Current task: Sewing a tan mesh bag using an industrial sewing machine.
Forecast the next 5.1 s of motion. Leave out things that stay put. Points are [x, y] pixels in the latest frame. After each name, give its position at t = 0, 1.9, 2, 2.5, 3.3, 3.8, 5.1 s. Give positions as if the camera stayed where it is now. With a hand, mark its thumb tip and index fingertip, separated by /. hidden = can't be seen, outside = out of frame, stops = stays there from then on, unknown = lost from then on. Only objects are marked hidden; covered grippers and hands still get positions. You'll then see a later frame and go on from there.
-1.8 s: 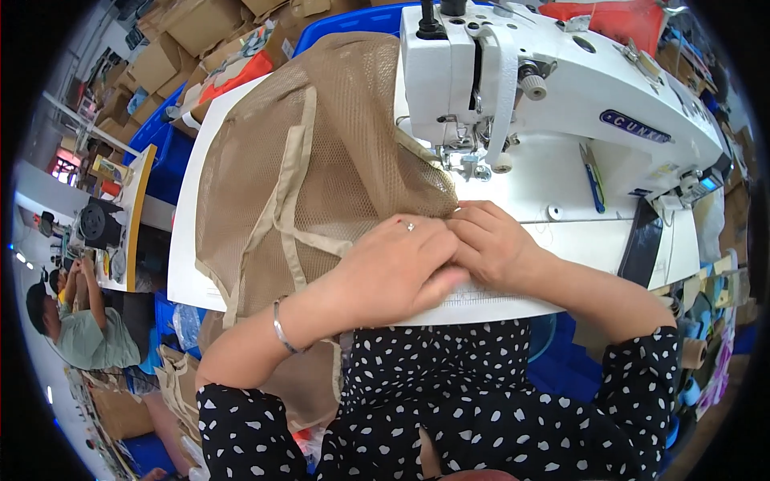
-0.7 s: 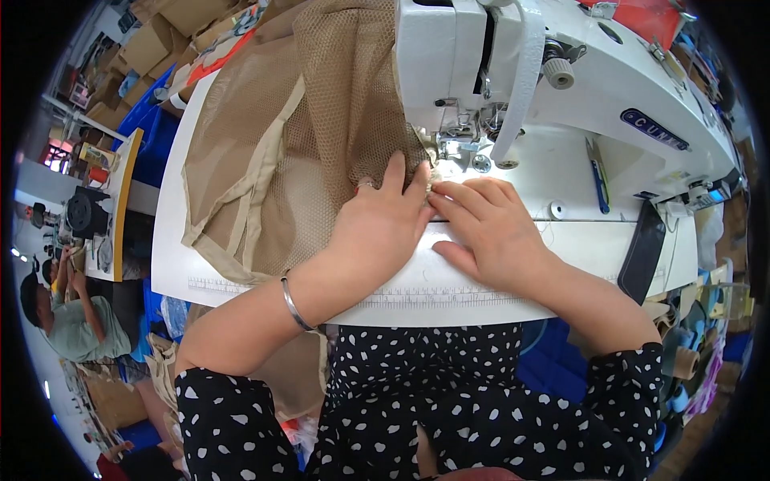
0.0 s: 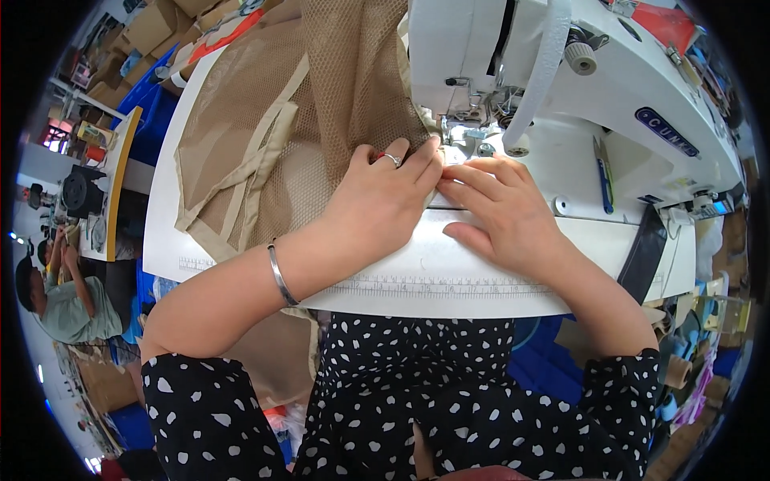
tan mesh bag: [295, 132] [285, 166] [284, 165] [293, 158] [297, 149] [279, 136] [293, 116]
left hand: [413, 195]/[434, 159] [423, 240]/[437, 186] [424, 255]/[439, 196] [429, 291]/[433, 197] [418, 260]/[450, 205] [388, 188]/[419, 138] [412, 210]/[441, 187]
right hand: [452, 229]/[447, 183] [457, 216]/[454, 174] [457, 216]/[454, 174] [457, 216]/[454, 177] [459, 212]/[455, 179] [465, 223]/[453, 194] [458, 243]/[457, 232]

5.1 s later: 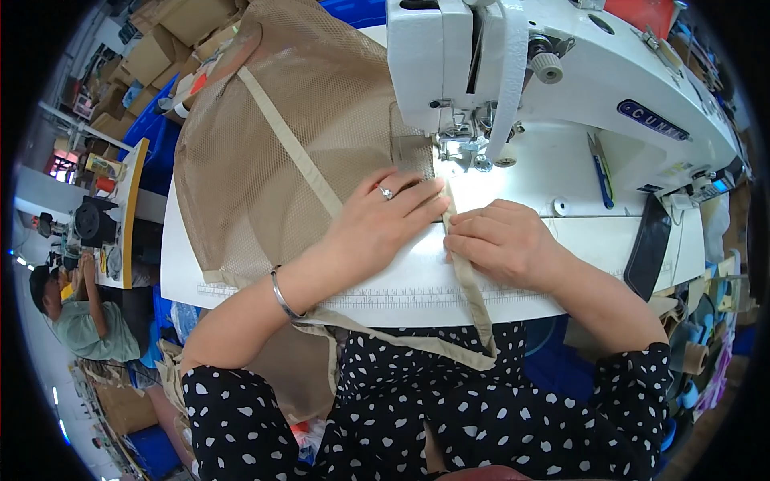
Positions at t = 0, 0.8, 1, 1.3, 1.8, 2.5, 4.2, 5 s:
tan mesh bag: [295, 144] [292, 132] [292, 129] [292, 129] [292, 129] [292, 129] [297, 135] [288, 155]
left hand: [416, 225]/[442, 200] [417, 211]/[446, 194] [416, 211]/[444, 195] [423, 222]/[445, 196] [412, 236]/[446, 202] [428, 250]/[445, 208] [417, 236]/[441, 193] [421, 217]/[432, 197]
right hand: [462, 253]/[460, 243] [458, 249]/[450, 235] [457, 252]/[450, 236] [459, 247]/[452, 233] [455, 257]/[453, 230] [449, 263]/[454, 227] [459, 232]/[453, 199] unknown

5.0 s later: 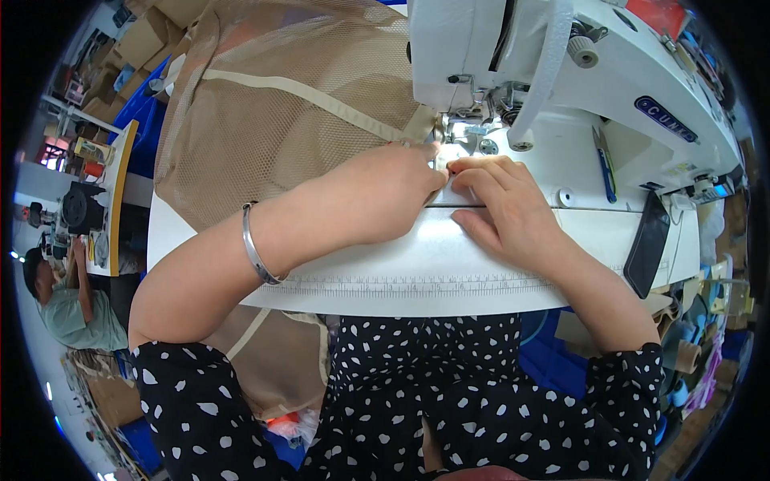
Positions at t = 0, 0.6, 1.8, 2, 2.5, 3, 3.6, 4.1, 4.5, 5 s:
tan mesh bag: [283, 132] [273, 149] [293, 238] [295, 238] [285, 207] [287, 246] [275, 185] [254, 115] [274, 164] [281, 184]
left hand: [422, 202]/[433, 181] [450, 214]/[430, 183] [458, 250]/[451, 180] [449, 253]/[451, 188] [445, 214]/[448, 180] [438, 174]/[430, 150] [371, 357]/[368, 309] [371, 180]/[394, 145] [350, 272]/[351, 266] [433, 255]/[445, 218]

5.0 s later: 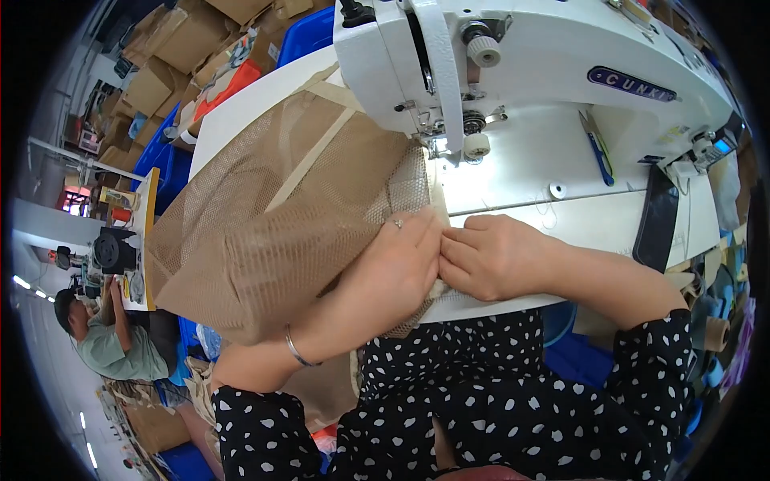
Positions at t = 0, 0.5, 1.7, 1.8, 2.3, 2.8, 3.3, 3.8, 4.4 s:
tan mesh bag: [289, 216] [275, 202] [279, 200] [279, 195] [271, 174] [249, 172] [173, 197] [143, 256] [98, 316]
left hand: [433, 263]/[440, 227] [431, 238]/[446, 200] [427, 236]/[438, 204] [426, 226]/[439, 195] [419, 191]/[432, 163] [418, 183]/[428, 157] [300, 205]/[301, 207] [224, 238]/[233, 239] [192, 256]/[201, 256]
right hand: [459, 268]/[459, 257] [464, 252]/[465, 243] [471, 194]/[456, 192] [470, 187]/[451, 182] [473, 180]/[448, 167] [473, 179]/[454, 170] [470, 182]/[451, 174] [379, 210]/[338, 162] [317, 159]/[319, 163]

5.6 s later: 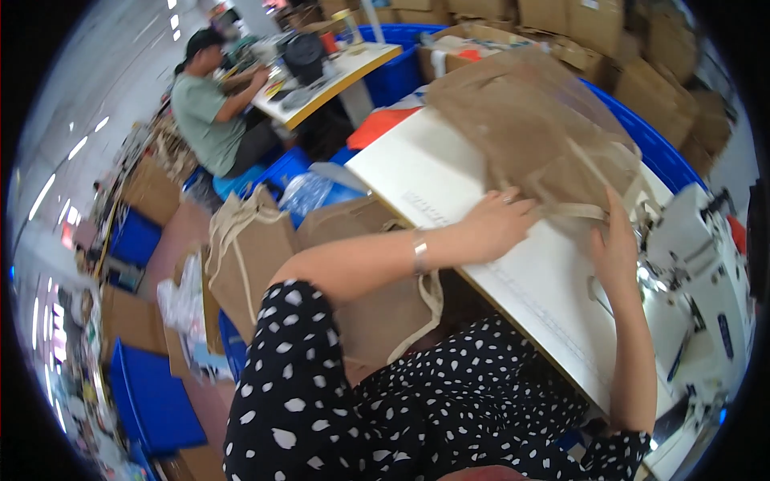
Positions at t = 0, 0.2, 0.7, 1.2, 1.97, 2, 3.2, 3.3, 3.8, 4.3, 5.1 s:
tan mesh bag: [529, 132] [502, 112] [439, 148] hidden hidden hidden hidden hidden hidden hidden hidden
tan mesh bag: [249, 259] [249, 259] [249, 259] [245, 271] [201, 216] [219, 200] [444, 238] [450, 244] [427, 251] [405, 265] [445, 337]
left hand: [524, 235]/[534, 218] [564, 206]/[576, 181] [537, 248]/[546, 226] [303, 260]/[269, 251] [330, 230]/[336, 218] [365, 244]/[376, 230] [517, 173]/[496, 161] [519, 179]/[491, 188] [493, 198]/[478, 207] [477, 238]/[463, 249] [402, 237]/[417, 242]
right hand: [593, 224]/[598, 203] [536, 282]/[491, 264] [577, 461]/[350, 445] [528, 284]/[518, 267] [543, 274]/[537, 251] [548, 270]/[545, 245] [583, 261]/[601, 231] [567, 274]/[584, 237] [535, 329]/[543, 331] [468, 266]/[478, 271] [465, 289]/[469, 314]

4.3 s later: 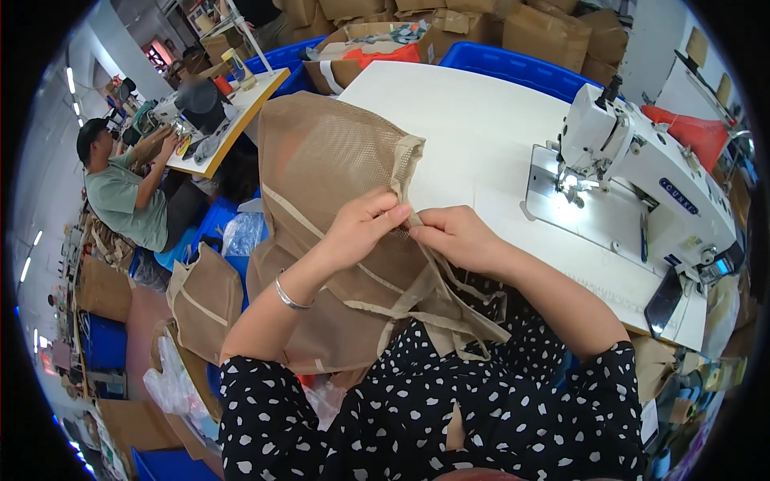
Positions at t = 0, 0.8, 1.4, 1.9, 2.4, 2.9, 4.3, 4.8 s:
tan mesh bag: [343, 234] [365, 241] [322, 122] [490, 95] [545, 118] [576, 121] [547, 126] [560, 125]
left hand: [406, 207]/[399, 222] [339, 228]/[354, 228] [170, 46]/[193, 21] [419, 222]/[435, 208] [506, 244]/[516, 233] [517, 223]/[539, 206] [525, 219]/[545, 202] [531, 219]/[542, 202]
right hand: [408, 235]/[420, 237] [411, 251]/[425, 273] [402, 24]/[402, 24] [514, 160]/[512, 149] [490, 207]/[473, 194] [552, 228]/[547, 213] [553, 224]/[553, 206] [554, 224]/[556, 201]

